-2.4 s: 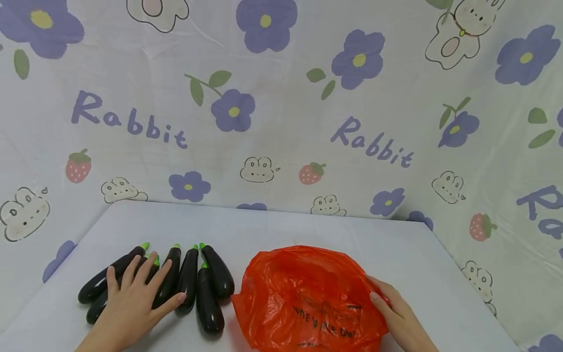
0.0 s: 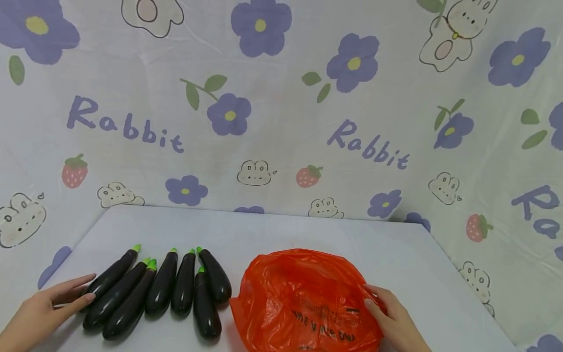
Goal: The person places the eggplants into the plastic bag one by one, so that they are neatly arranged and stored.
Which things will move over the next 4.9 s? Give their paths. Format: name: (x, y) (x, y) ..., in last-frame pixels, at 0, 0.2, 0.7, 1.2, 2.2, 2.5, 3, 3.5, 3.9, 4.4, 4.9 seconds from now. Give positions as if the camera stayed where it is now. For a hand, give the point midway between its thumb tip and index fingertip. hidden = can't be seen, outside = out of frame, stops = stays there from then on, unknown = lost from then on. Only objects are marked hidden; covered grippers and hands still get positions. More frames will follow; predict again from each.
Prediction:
dark purple eggplant: (108, 277) (107, 276) (108, 277) (104, 272) (105, 268) (107, 266) (110, 265) (115, 263) (126, 260) (153, 260) (193, 272)
left hand: (119, 274) (119, 276) (119, 276) (115, 275) (114, 268) (116, 266) (119, 266) (123, 264) (132, 262) (155, 261) (193, 268)

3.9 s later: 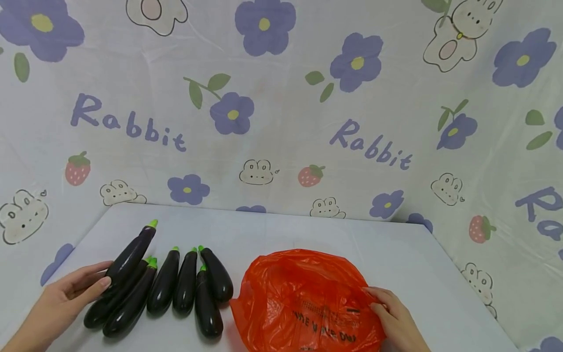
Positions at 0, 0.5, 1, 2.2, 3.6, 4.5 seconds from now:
dark purple eggplant: (128, 259) (156, 259) (197, 271) (276, 292) (329, 310) (345, 307)
left hand: (134, 261) (158, 259) (196, 267) (274, 286) (328, 302) (345, 302)

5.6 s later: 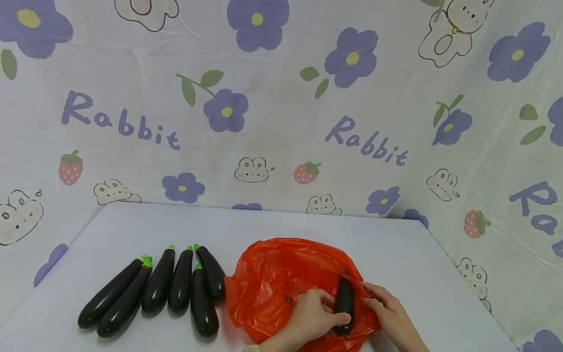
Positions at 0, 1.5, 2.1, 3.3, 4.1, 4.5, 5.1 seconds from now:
left hand: (343, 299) (333, 302) (262, 278) (129, 263) (133, 274) (135, 277) (138, 275)

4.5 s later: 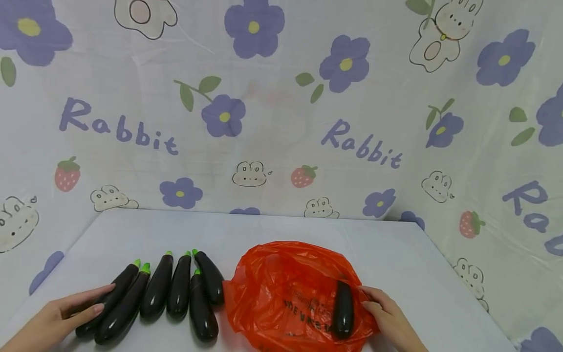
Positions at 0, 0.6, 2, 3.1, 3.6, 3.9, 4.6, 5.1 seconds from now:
dark purple eggplant: (109, 298) (110, 298) (106, 300) (83, 276) (85, 277) (86, 276) (90, 276) (98, 276)
left hand: (133, 283) (135, 281) (135, 283) (102, 259) (105, 258) (106, 259) (109, 258) (116, 262)

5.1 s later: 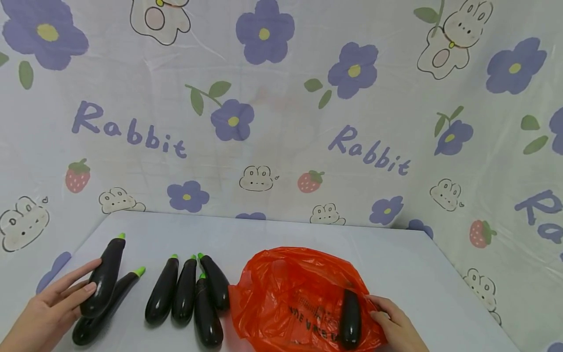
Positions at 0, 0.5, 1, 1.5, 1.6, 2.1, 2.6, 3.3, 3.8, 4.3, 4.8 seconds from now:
dark purple eggplant: (105, 277) (116, 280) (124, 284) (127, 286) (127, 286) (129, 287) (138, 291) (156, 295) (195, 298) (229, 300) (256, 304)
left hand: (123, 263) (132, 265) (140, 267) (142, 270) (142, 269) (144, 271) (152, 275) (169, 277) (204, 279) (234, 282) (261, 287)

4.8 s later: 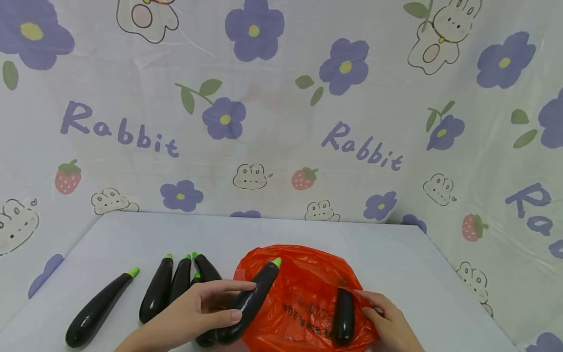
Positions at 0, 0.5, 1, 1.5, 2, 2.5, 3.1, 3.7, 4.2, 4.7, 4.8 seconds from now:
dark purple eggplant: (250, 302) (273, 303) (295, 314) (303, 319) (315, 316) (324, 312) stops
left hand: (254, 285) (278, 286) (299, 295) (310, 301) (324, 299) (334, 294) (332, 298) stops

